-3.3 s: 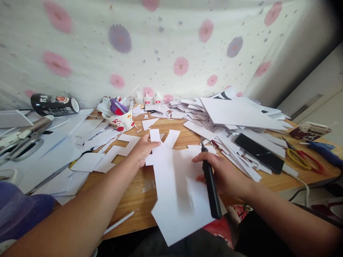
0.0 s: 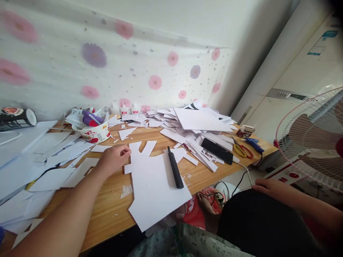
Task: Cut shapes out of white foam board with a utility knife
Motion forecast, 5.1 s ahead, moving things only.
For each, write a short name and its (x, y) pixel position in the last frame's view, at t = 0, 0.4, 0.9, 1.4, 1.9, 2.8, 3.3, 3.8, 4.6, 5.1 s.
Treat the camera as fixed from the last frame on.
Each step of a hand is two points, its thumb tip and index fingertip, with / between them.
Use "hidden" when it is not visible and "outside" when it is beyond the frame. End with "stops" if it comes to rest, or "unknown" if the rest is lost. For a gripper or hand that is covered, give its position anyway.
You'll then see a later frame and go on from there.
black smartphone: (217, 151) (217, 151) (214, 148) (216, 143) (216, 149) stops

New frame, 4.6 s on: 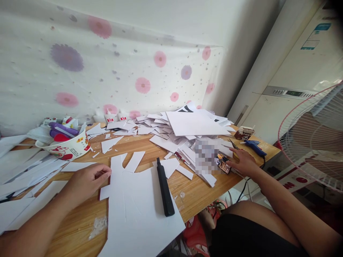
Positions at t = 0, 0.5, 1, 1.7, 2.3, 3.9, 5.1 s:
black utility knife: (165, 189) (165, 189) (165, 189) (165, 189) (165, 189) (165, 189) (187, 184)
left hand: (110, 172)/(110, 176) (111, 172)/(110, 175) (110, 171)/(110, 175) (109, 171)/(109, 175) (109, 171)/(109, 175) (110, 172)/(110, 175) (103, 182)/(105, 178)
right hand: (226, 160)/(229, 150) (225, 162)/(227, 151) (233, 152)/(233, 148) unknown

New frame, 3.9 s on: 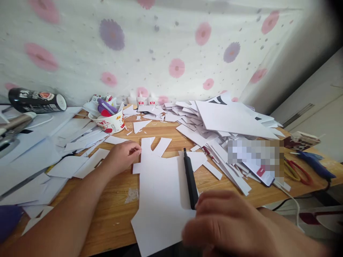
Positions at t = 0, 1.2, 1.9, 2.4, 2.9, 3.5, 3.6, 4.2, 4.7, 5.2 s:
black utility knife: (190, 180) (220, 183) (220, 165) (196, 163) (213, 156) (222, 177) (210, 188) (213, 199) (212, 181) (202, 166)
white foam board cutout with two prongs: (163, 196) (163, 196) (166, 198) (154, 215) (140, 235) (131, 223) (133, 221) (140, 209) (140, 216) (142, 214)
left hand: (143, 152)/(143, 155) (138, 160)/(140, 157) (144, 254)/(164, 233) unknown

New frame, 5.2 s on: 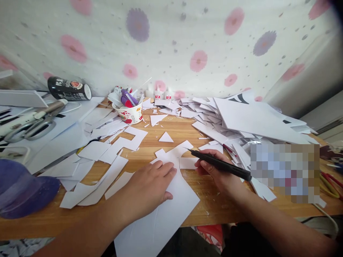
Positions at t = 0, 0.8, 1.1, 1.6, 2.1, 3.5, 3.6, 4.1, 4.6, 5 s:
black utility knife: (220, 164) (212, 174) (209, 184) (206, 185) (206, 184) (246, 180) (236, 159) (202, 138) (196, 138) (193, 136)
left hand: (170, 197)/(176, 172) (168, 183)/(171, 172) (167, 186)/(171, 172) (165, 188)/(169, 171) (166, 190)/(170, 172) unknown
right hand: (202, 162)/(202, 154) (189, 167)/(185, 156) (186, 174)/(181, 165) (185, 175)/(180, 165) (185, 175)/(177, 164) (210, 178)/(209, 166) (210, 161)/(211, 151) (183, 142)/(188, 144) (180, 139)/(186, 144) (175, 142)/(181, 146)

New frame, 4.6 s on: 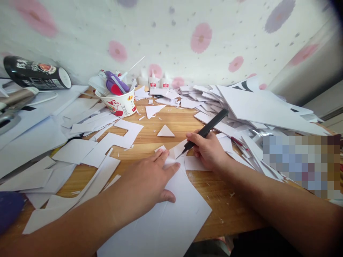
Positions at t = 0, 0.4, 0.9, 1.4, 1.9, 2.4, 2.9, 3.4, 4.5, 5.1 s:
black utility knife: (205, 131) (201, 129) (207, 126) (230, 117) (222, 139) (219, 137) (218, 136) (218, 138) (222, 140) (223, 154)
right hand: (185, 133)/(192, 139) (179, 137)/(186, 142) (187, 132)/(195, 136) (197, 125)/(204, 134) (196, 149)/(202, 147) (196, 151)/(200, 145) (196, 150)/(199, 144) (194, 154)/(200, 149) (195, 153)/(209, 153) (196, 157)/(210, 161)

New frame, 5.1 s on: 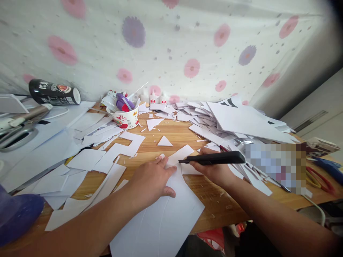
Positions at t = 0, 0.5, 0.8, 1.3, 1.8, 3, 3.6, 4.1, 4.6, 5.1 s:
black utility knife: (212, 158) (212, 167) (210, 164) (210, 182) (213, 181) (240, 179) (217, 173) hidden hidden hidden
white foam board cutout with two prongs: (157, 207) (157, 207) (157, 207) (157, 207) (157, 207) (157, 207) (155, 215) (218, 192) (216, 197) (207, 201)
left hand: (174, 195)/(174, 169) (173, 195)/(175, 170) (174, 194)/(176, 169) (174, 195)/(176, 170) (174, 195)/(176, 170) (170, 175)/(170, 154) (172, 165)/(171, 157) (189, 134)/(181, 127) (197, 150)/(190, 147) (199, 161)/(197, 150)
right hand: (191, 162)/(202, 164) (191, 167)/(188, 162) (188, 164)/(185, 158) (189, 174)/(188, 171) (189, 173)/(189, 167) (213, 170)/(209, 163) (224, 160)/(210, 157) (254, 146)/(228, 153) (239, 166)/(232, 167) (228, 171)/(218, 166)

